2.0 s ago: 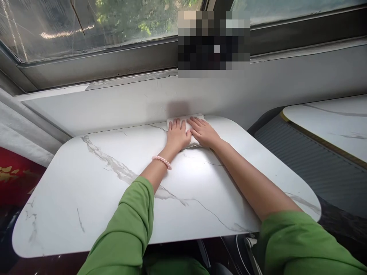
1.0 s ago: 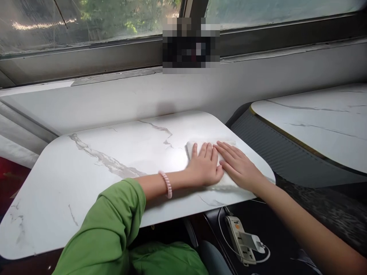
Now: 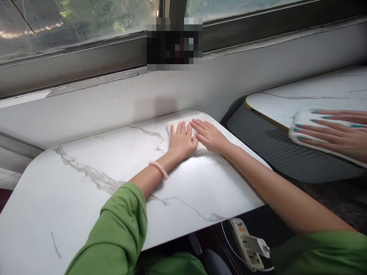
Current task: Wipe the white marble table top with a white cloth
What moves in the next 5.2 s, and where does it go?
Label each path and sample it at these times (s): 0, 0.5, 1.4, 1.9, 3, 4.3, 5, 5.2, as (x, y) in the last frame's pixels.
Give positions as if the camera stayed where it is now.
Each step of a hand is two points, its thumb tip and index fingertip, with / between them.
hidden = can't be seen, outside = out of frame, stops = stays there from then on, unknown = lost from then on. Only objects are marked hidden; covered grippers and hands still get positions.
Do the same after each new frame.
white folded cloth: (191, 138) (243, 185) (194, 121) (195, 127) (202, 156) (184, 197) (152, 153) (146, 138)
left hand: (195, 135)/(190, 124) (256, 190)/(240, 165) (195, 117)/(193, 109) (199, 124)/(195, 115) (205, 153)/(204, 139) (189, 201)/(184, 175) (152, 149)/(150, 138) (144, 135)/(144, 127)
right hand: (195, 134)/(188, 122) (250, 184)/(240, 163) (198, 116)/(191, 109) (200, 122)/(195, 114) (207, 149)/(203, 137) (190, 197)/(184, 173) (156, 147)/(151, 137) (148, 134)/(145, 125)

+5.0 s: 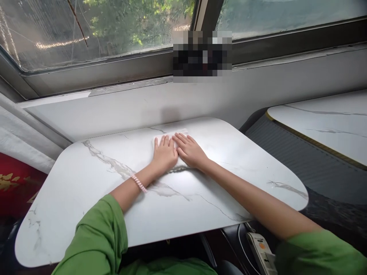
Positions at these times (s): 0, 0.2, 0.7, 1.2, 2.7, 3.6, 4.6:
white folded cloth: (173, 152) (167, 138) (166, 137) (171, 161) (139, 143) (138, 191) (114, 156)
left hand: (174, 147)/(172, 138) (166, 134)/(166, 128) (165, 133)/(164, 126) (169, 156)/(169, 144) (135, 135)/(137, 130) (131, 185)/(133, 170) (111, 150)/(114, 143)
right hand: (178, 147)/(172, 137) (170, 134)/(166, 126) (169, 133)/(166, 125) (172, 155)/(171, 143) (138, 136)/(136, 130) (135, 188)/(131, 168) (111, 153)/(114, 142)

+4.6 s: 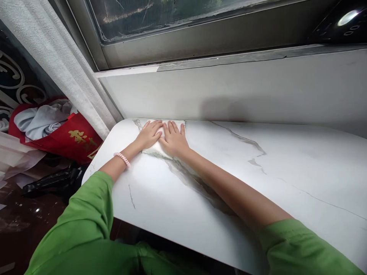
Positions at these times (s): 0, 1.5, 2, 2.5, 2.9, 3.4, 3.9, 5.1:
white folded cloth: (162, 139) (136, 180) (135, 133) (132, 130) (132, 133) (116, 172) (109, 201) (132, 133)
left hand: (161, 132)/(164, 125) (132, 172)/(136, 159) (134, 126)/(137, 121) (131, 123)/(134, 118) (130, 128)/(132, 121) (111, 164)/(117, 153) (100, 191)/(108, 173) (129, 124)/(131, 119)
right hand: (160, 135)/(164, 124) (132, 181)/(134, 160) (132, 130)/(136, 121) (129, 127)/(133, 118) (128, 131)/(131, 122) (108, 174)/(115, 154) (96, 204)/(103, 176) (128, 130)/(130, 120)

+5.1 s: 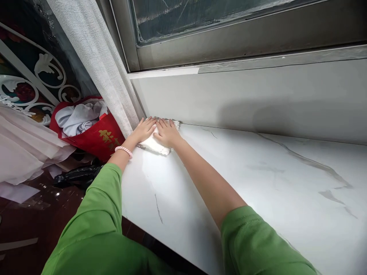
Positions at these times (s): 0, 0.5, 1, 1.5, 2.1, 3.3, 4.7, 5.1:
white folded cloth: (158, 136) (162, 165) (168, 204) (177, 148) (182, 141) (222, 243) (227, 162) (252, 196)
left hand: (155, 127)/(158, 121) (160, 154)/(162, 142) (160, 184)/(166, 166) (178, 136)/(181, 128) (181, 130)/(183, 122) (215, 215)/(217, 188) (229, 151)/(230, 141) (243, 184)/(239, 164)
right hand: (154, 132)/(157, 122) (160, 161)/(162, 145) (161, 198)/(162, 172) (176, 141)/(179, 129) (182, 135)/(181, 124) (211, 226)/(200, 194) (223, 166)/(227, 142) (244, 228)/(236, 168)

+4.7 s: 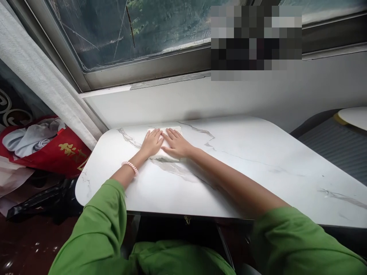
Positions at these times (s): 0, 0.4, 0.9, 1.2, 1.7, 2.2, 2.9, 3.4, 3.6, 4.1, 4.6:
white folded cloth: (164, 145) (175, 159) (183, 170) (192, 154) (193, 131) (215, 168) (240, 188) (227, 157) (221, 138) (218, 128) (228, 146)
left hand: (162, 137)/(163, 132) (170, 154)/(168, 143) (183, 165)/(180, 150) (194, 147)/(187, 135) (193, 124)/(192, 117) (230, 167)/(216, 149) (264, 204)/(239, 170) (236, 153)/(232, 138) (226, 134)/(224, 124) (222, 121)/(218, 115) (233, 140)/(229, 130)
right hand: (161, 147)/(161, 133) (173, 178)/(166, 146) (187, 155)/(177, 154) (190, 142)/(185, 138) (194, 122)/(190, 117) (220, 179)/(214, 148) (248, 184)/(231, 163) (232, 148)/(226, 135) (225, 130)/(220, 123) (225, 120)/(218, 116) (233, 142)/(228, 131)

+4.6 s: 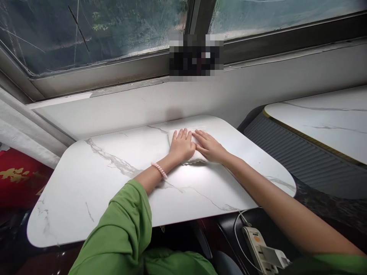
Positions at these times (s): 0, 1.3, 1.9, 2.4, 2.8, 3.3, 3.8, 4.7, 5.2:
white folded cloth: (191, 147) (230, 156) (210, 130) (206, 125) (208, 126) (244, 163) (248, 181) (187, 128) (187, 132)
left hand: (193, 142)/(190, 132) (238, 150)/(231, 137) (213, 124)/(211, 117) (210, 118)/(207, 112) (212, 121)/(210, 114) (259, 164)/(249, 147) (261, 180)/(251, 160) (189, 124)/(188, 117) (190, 128)/(188, 120)
right hand: (193, 144)/(189, 134) (237, 146)/(227, 136) (215, 123)/(209, 116) (211, 117)/(205, 112) (215, 119)/(209, 114) (259, 162)/(246, 146) (260, 175)/(247, 156) (191, 122)/(188, 117) (193, 127)/(188, 120)

